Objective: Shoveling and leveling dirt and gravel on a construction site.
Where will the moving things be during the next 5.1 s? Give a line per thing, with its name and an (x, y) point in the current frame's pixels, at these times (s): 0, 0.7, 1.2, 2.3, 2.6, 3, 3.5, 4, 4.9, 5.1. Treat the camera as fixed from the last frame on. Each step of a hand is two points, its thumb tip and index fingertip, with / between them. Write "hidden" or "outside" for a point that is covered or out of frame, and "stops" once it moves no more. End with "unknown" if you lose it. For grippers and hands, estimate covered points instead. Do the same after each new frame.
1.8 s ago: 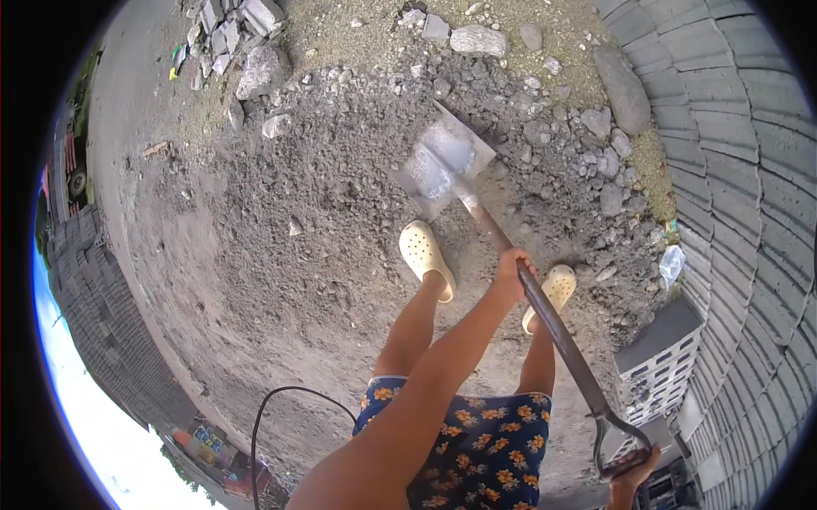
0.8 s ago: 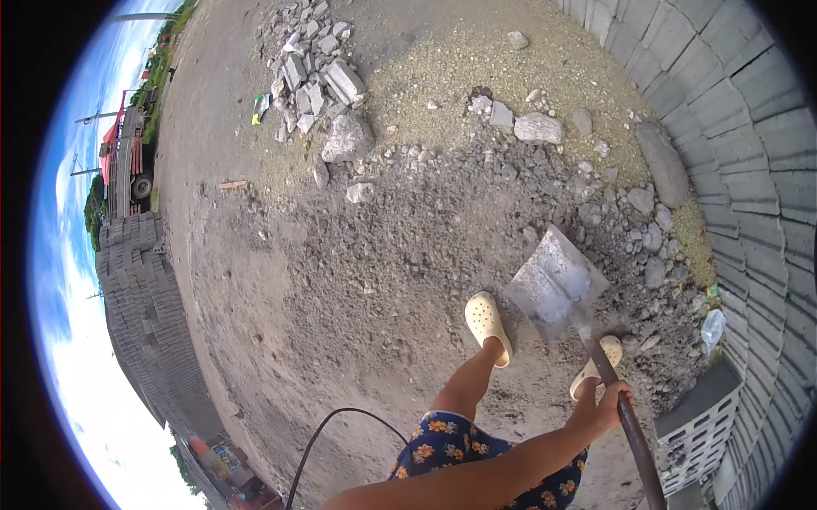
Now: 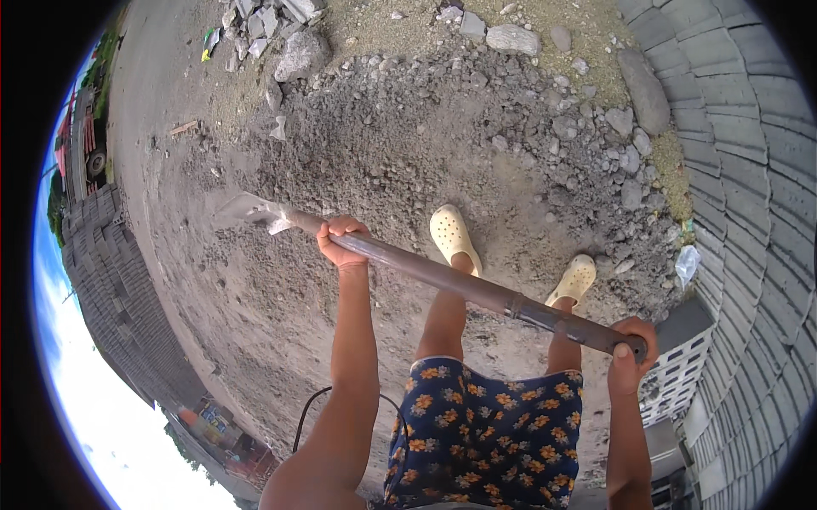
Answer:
metal shovel with D-handle: (389, 256) (499, 183) (489, 250) (417, 231) (498, 280) (579, 331) (433, 123) (548, 343) (549, 297) (549, 310)
left hand: (333, 223)/(336, 228) (490, 157)/(486, 163) (453, 211)/(452, 218) (368, 199)/(370, 205) (471, 244)/(470, 251) (587, 310)/(584, 312) (372, 42)/(377, 53) (555, 310)/(552, 313) (496, 250)/(497, 256) (541, 276)/(538, 282)
right hand: (625, 347)/(626, 333) (722, 337)/(701, 348) (703, 394)/(692, 386) (666, 346)/(675, 322) (684, 389)/(672, 392) (657, 484)/(643, 487) (630, 300)/(610, 307) (623, 501)/(610, 503) (699, 412)/(690, 404) (672, 439)/(656, 444)

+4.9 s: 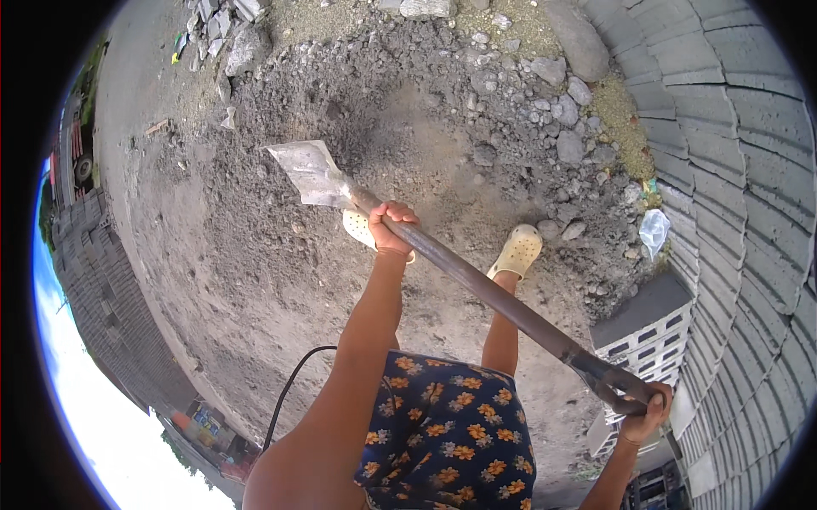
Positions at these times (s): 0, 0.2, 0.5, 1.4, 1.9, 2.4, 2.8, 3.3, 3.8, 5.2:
metal shovel with D-handle: (428, 246) (456, 272) (455, 244) (445, 273) (395, 196) (297, 279) (272, 375) (496, 174) (341, 195) (343, 214)
left hand: (386, 206)/(388, 212) (450, 237)/(447, 243) (456, 215)/(453, 219) (437, 243)/(436, 249) (387, 174)/(384, 180) (274, 259)/(275, 263) (249, 356)/(256, 353) (458, 152)/(462, 164) (327, 188)/(329, 192) (342, 197)/(344, 203)
right hand: (657, 399)/(646, 389) (631, 431)/(610, 437) (618, 426)/(598, 433) (650, 433)/(629, 441) (655, 264)/(640, 292) (436, 314)/(448, 317) (357, 407)/(369, 398) unknown

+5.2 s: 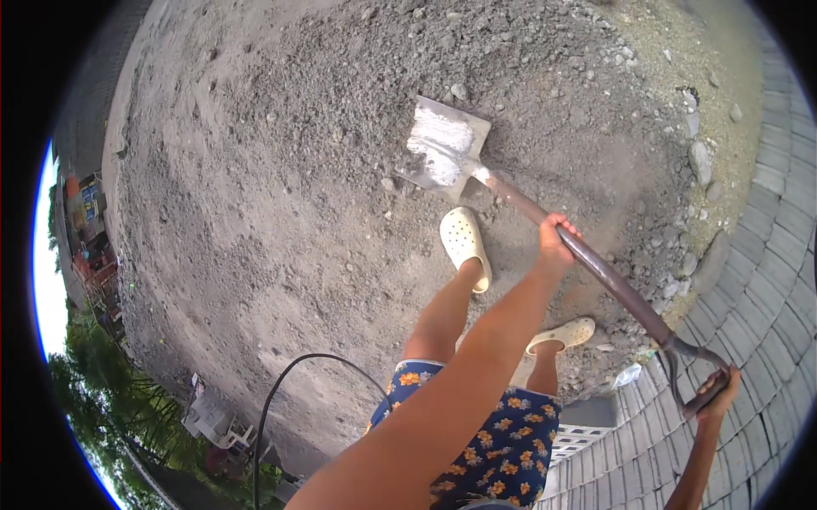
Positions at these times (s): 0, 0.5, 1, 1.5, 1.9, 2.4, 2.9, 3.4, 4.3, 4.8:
metal shovel with D-handle: (574, 245) (260, 261) (306, 285) (589, 349) (529, 221) (457, 228) (270, 337) (541, 375) (519, 216) (251, 375)
left hand: (579, 225)/(577, 232) (218, 229)/(221, 232) (258, 241)/(261, 248) (603, 339)/(600, 341) (526, 184)/(524, 186) (423, 185)/(420, 191) (197, 264)/(202, 265) (556, 361)/(552, 364) (513, 166)/(507, 172) (194, 303)/(199, 305)
right hand: (740, 373)/(725, 387) (360, 312)/(377, 308) (534, 377)/(527, 373) (642, 500)/(627, 501) (631, 372)/(616, 380) (649, 350)/(634, 353) (486, 437)/(489, 428) outside (612, 390)/(594, 393) (383, 495)/(400, 482)

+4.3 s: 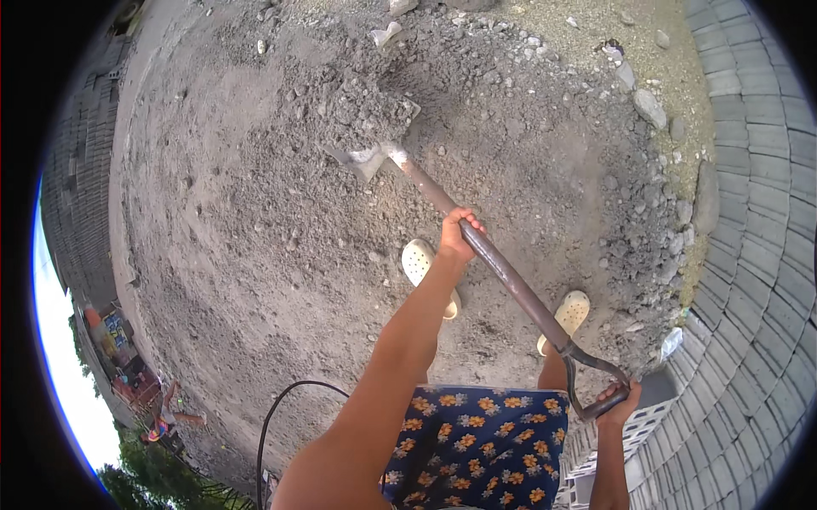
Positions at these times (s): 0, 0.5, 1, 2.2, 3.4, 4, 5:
metal shovel with D-handle: (485, 250) (296, 445) (558, 320) (599, 228) (597, 338) (555, 228) (312, 431)
left hand: (466, 206)/(463, 214) (240, 400)/(245, 401) (538, 281)/(534, 288) (573, 180)/(570, 186) (603, 323)/(600, 325) (549, 195)/(547, 199) (237, 381)/(244, 383)
right hand: (636, 374)/(620, 383) outside/(416, 505) (671, 419)/(659, 429) (702, 337)/(692, 343) (674, 487)/(657, 493) (655, 363)/(638, 369) (526, 472)/(525, 444)

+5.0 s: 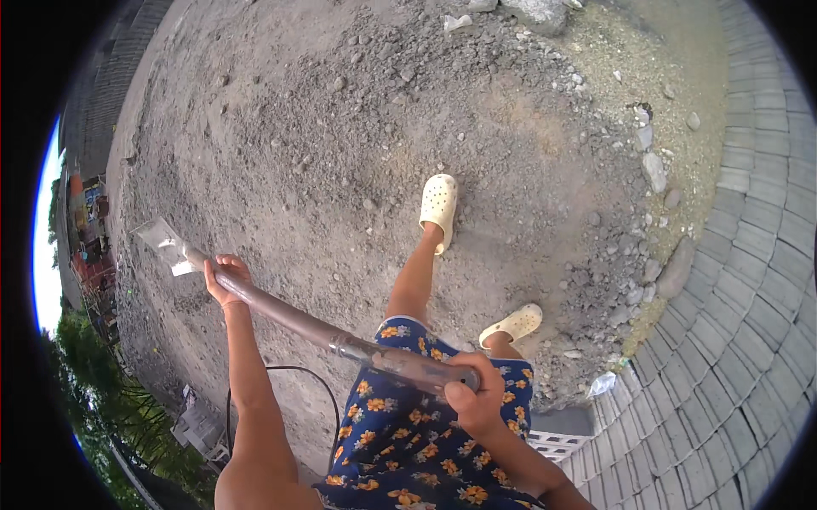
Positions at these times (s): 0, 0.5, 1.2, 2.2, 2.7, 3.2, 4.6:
metal shovel with D-handle: (274, 307) (544, 325) (518, 174) (369, 258) (530, 272) (510, 174) (547, 292)
left hand: (216, 254)/(221, 258) (552, 302)/(548, 305) (519, 143)/(516, 146) (340, 210)/(338, 216) (527, 238)/(526, 241) (500, 149)/(498, 151) (546, 265)/(547, 269)
right hand: (450, 388)/(454, 370) (591, 494)/(571, 493) (591, 332)/(572, 330) (567, 367)/(546, 373) (622, 434)/(600, 437) (628, 303)/(611, 309) (648, 443)/(626, 452)

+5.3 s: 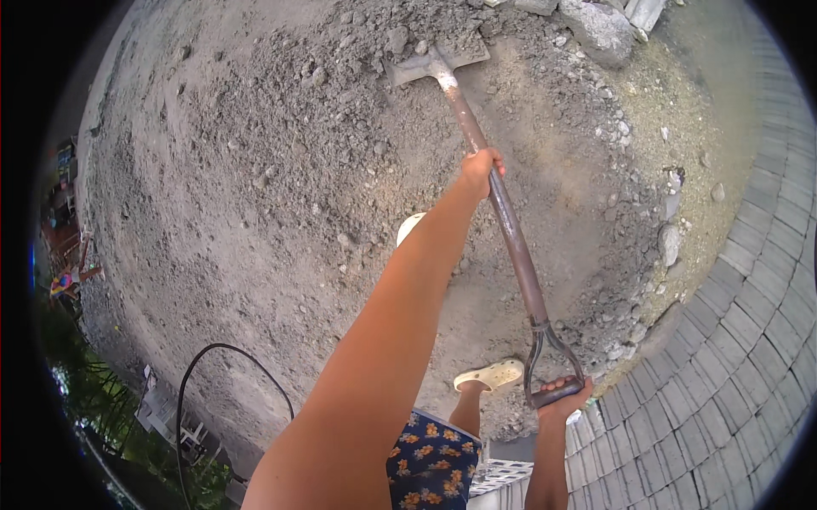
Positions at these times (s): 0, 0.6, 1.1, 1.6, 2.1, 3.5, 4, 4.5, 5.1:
metal shovel with D-handle: (500, 199) (222, 380) (365, 320) (592, 382) (509, 233) (530, 301) (460, 290) (502, 357) (492, 298)
left hand: (504, 155)/(501, 156) (196, 311)/(202, 315) (324, 249)/(322, 259) (599, 359)/(596, 362) (497, 182)/(492, 186) (519, 260)/(517, 263) (450, 234)/(446, 239) (524, 321)/(523, 322) (483, 248)/(483, 250)
right hand: (594, 381)/(574, 384) outside/(361, 498) (608, 427)/(585, 435) outside (668, 411)/(646, 424) (676, 436)/(656, 448) (632, 453)/(608, 461) (620, 503)/(603, 506) (623, 451)/(603, 458)

